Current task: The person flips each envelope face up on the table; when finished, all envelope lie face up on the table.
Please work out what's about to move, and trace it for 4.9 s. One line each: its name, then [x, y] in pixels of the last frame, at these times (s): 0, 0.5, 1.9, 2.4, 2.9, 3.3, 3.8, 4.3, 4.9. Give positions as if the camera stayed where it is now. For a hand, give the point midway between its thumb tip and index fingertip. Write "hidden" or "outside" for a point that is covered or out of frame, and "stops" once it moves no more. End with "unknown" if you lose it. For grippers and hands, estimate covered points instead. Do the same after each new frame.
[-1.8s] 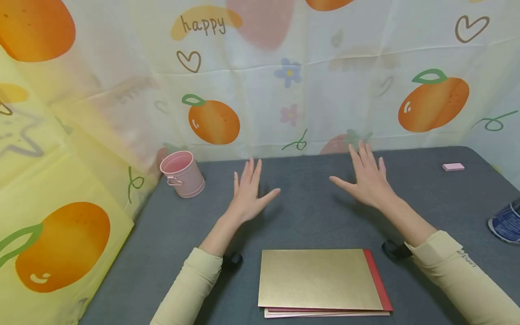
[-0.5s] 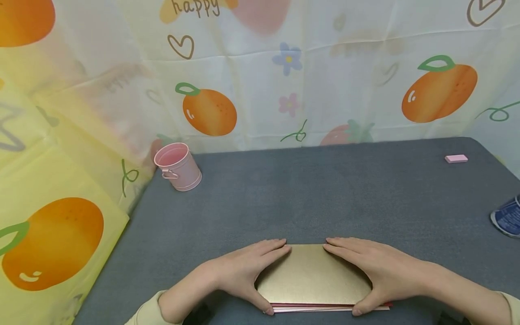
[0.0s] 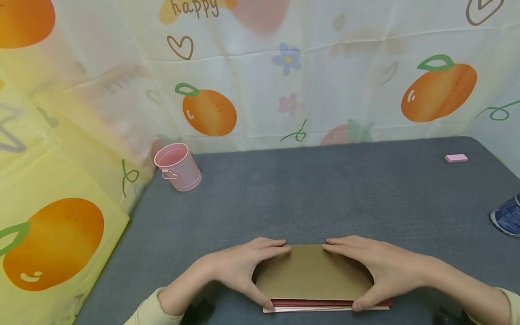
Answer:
gold envelope: [315, 272] [314, 265] [310, 223] [295, 203] [270, 183] [254, 177] [242, 177] stops
left hand: [278, 274] [277, 268] [256, 234] [246, 213] [222, 190] [209, 184] [202, 187] stops
right hand: [331, 271] [331, 264] [341, 233] [334, 215] [302, 186] [287, 178] [273, 176] stops

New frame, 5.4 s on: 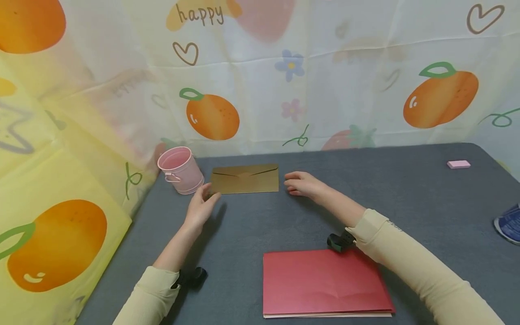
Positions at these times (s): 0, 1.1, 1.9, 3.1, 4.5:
bright red envelope: [324, 281] [324, 281] [323, 280] [320, 248] [315, 206]
left hand: [212, 188] [287, 255] [286, 283] [276, 251] [263, 215]
right hand: [280, 179] [320, 234] [340, 279] [347, 249] [355, 220]

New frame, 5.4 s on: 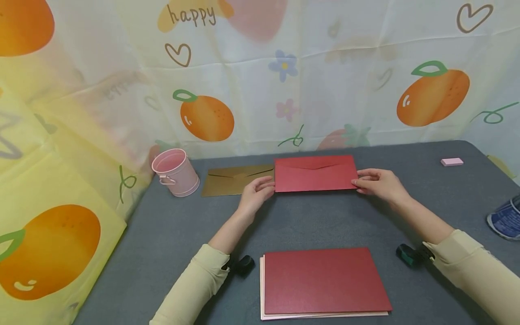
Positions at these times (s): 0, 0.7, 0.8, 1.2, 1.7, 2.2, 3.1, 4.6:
dark red envelope: [323, 281] [323, 281] [323, 281] [323, 281] [323, 281] [323, 281] [323, 281] [324, 259]
left hand: [269, 182] [274, 182] [274, 182] [276, 185] [276, 185] [276, 185] [288, 259] [277, 264]
right hand: [348, 177] [345, 174] [345, 174] [345, 175] [346, 175] [347, 176] [330, 238] [346, 260]

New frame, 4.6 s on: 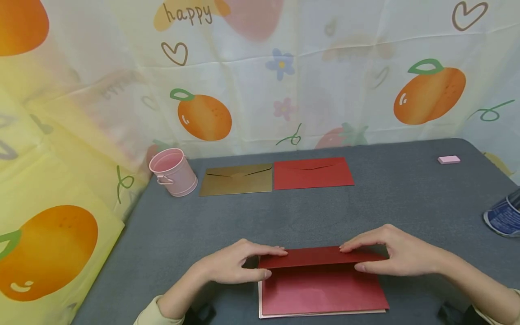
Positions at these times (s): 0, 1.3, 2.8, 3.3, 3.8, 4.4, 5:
dark red envelope: [322, 257] [320, 211] [384, 168] [396, 165] stops
left hand: [275, 262] [272, 226] [346, 174] [358, 178] [361, 180] [353, 187] [334, 216]
right hand: [344, 258] [360, 220] unknown

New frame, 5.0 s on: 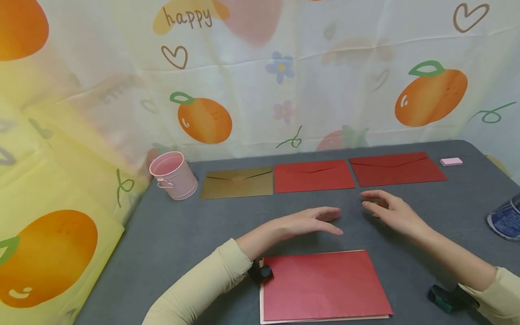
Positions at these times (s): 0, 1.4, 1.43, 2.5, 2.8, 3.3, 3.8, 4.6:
shiny red envelope: [323, 284] [317, 289] [317, 289] [317, 284] [316, 268] [314, 245] [310, 238] [273, 212]
left hand: [335, 219] [282, 294] [282, 294] [275, 299] [269, 280] [256, 254] [251, 249] [222, 211]
right hand: [356, 198] [333, 289] [333, 289] [340, 294] [346, 274] [349, 244] [347, 241] [311, 211]

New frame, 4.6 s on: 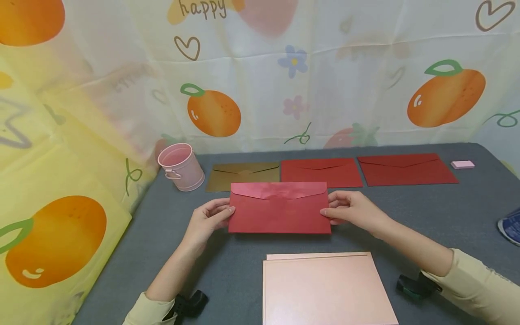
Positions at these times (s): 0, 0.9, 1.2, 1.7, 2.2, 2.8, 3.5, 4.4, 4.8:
shiny red envelope: [279, 208] [242, 213] stops
pale pink envelope: [325, 292] [325, 292] [325, 292] [325, 292] [325, 292] [325, 292] [330, 289] [339, 263] [334, 251]
left hand: [229, 205] [199, 209] [194, 211] [195, 210] [222, 206] [288, 279] [288, 302] [278, 274] [268, 257]
right hand: [318, 209] [280, 208] [276, 208] [277, 209] [298, 205] [333, 263] [343, 295] [355, 270] [357, 258]

